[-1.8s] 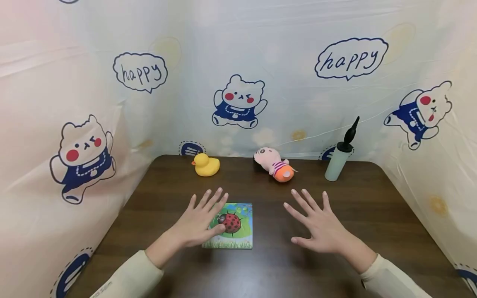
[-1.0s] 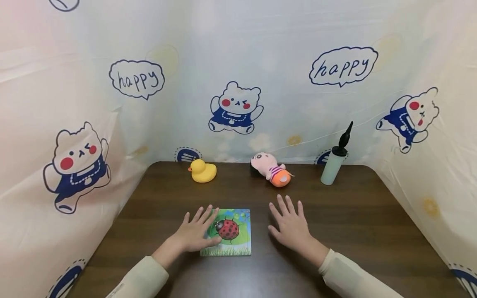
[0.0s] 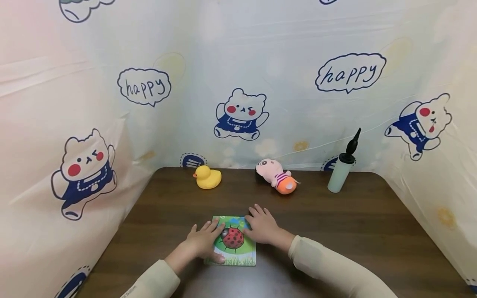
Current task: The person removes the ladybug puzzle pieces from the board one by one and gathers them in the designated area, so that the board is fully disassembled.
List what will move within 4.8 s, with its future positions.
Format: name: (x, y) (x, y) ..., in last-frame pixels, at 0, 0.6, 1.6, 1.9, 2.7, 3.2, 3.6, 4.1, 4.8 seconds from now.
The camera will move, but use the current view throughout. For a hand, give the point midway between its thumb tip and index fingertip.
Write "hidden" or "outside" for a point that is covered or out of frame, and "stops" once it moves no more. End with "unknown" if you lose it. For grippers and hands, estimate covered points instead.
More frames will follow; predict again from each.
blue and green corner puzzle piece: (244, 223) (244, 223) (244, 223) (244, 223) (244, 223) (246, 223) (245, 222) (247, 222) (263, 210)
right hand: (237, 225) (241, 225) (243, 225) (244, 226) (246, 224) (244, 224) (242, 221) (244, 219) (262, 207)

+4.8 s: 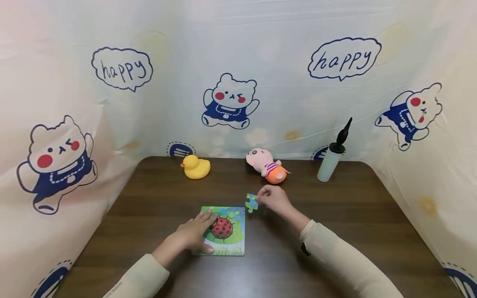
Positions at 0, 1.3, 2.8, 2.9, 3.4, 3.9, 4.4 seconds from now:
blue and green corner puzzle piece: (252, 202) (310, 204) (313, 207) stops
right hand: (251, 198) (307, 198) (305, 193) (301, 190) (292, 191) (282, 197) (254, 197)

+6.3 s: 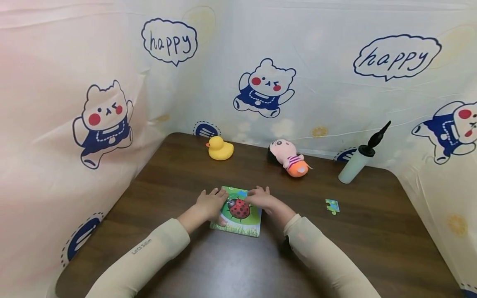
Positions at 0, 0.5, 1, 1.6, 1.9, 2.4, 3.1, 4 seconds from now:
blue, green and red edge puzzle piece: (241, 195) (241, 194) (242, 195) (242, 195) (243, 192) (265, 186) (295, 193) (302, 196)
right hand: (238, 199) (234, 196) (240, 186) (236, 193) (239, 189) (261, 184) (291, 189) (298, 193)

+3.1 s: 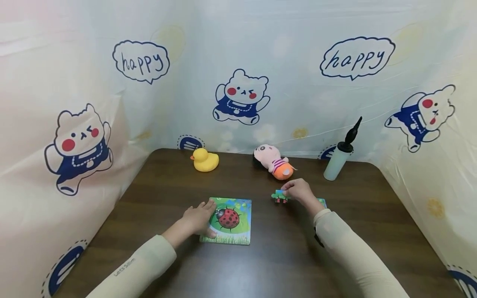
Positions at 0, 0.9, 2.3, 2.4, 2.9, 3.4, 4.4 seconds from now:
right hand: (276, 192) (283, 195) (244, 192) (236, 195) (215, 206) (208, 208) (211, 197)

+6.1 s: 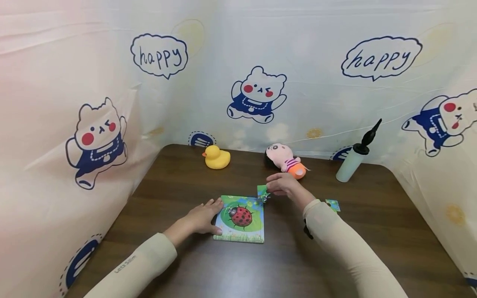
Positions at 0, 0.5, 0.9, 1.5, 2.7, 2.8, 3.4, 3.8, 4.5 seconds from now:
green corner puzzle piece: (263, 192) (276, 195) (277, 197) (277, 195) hidden hidden (278, 196) stops
right hand: (261, 183) (273, 187) (274, 192) (275, 189) (253, 201) (252, 204) (249, 224) stops

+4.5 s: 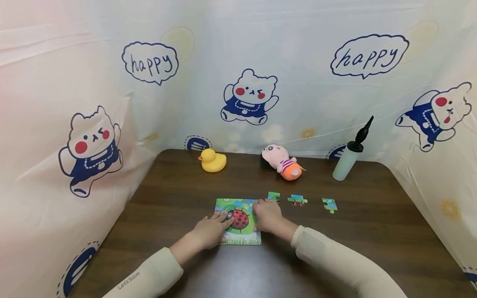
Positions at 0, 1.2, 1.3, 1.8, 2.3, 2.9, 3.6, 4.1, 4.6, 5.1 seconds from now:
red and green edge puzzle piece: (250, 219) (249, 217) (249, 217) (249, 216) (250, 212) (281, 209) (326, 215) (334, 221) stops
right hand: (247, 224) (248, 214) (249, 214) (249, 214) (250, 208) (279, 202) (324, 210) (332, 217) (333, 218) (327, 207)

